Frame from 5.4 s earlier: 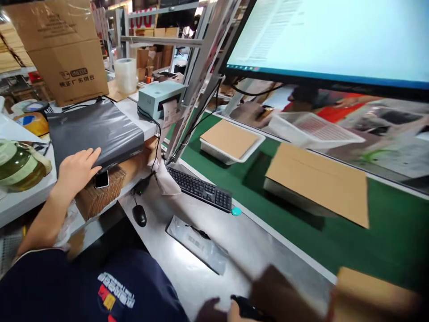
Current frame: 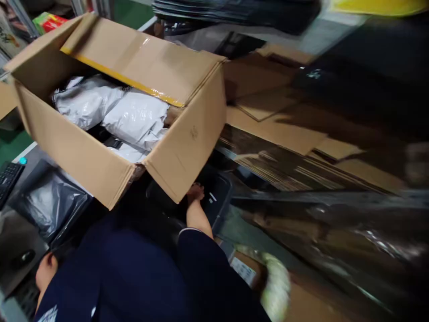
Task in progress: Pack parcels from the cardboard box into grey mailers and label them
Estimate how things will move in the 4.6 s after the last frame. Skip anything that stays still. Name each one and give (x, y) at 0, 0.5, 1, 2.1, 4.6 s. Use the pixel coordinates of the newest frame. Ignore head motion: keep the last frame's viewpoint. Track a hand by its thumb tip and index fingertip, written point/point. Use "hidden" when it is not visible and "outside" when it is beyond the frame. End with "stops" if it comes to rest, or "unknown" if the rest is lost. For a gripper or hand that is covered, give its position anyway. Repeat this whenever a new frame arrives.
dark grey plastic mailer: (51, 201) (40, 205) (52, 214) (41, 208) (34, 209)

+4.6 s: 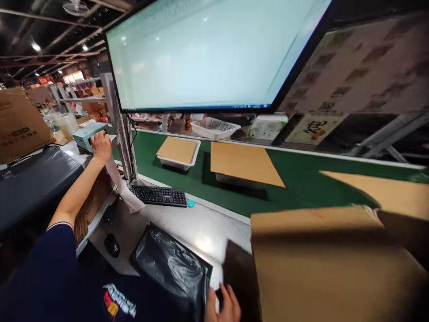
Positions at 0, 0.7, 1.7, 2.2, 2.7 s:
dark grey plastic mailer: (172, 267) (172, 267) (167, 258) hidden hidden
white shipping label: (111, 140) (168, 258) (169, 256) hidden hidden
left hand: (110, 141)/(111, 141) (157, 249)/(152, 251) unknown

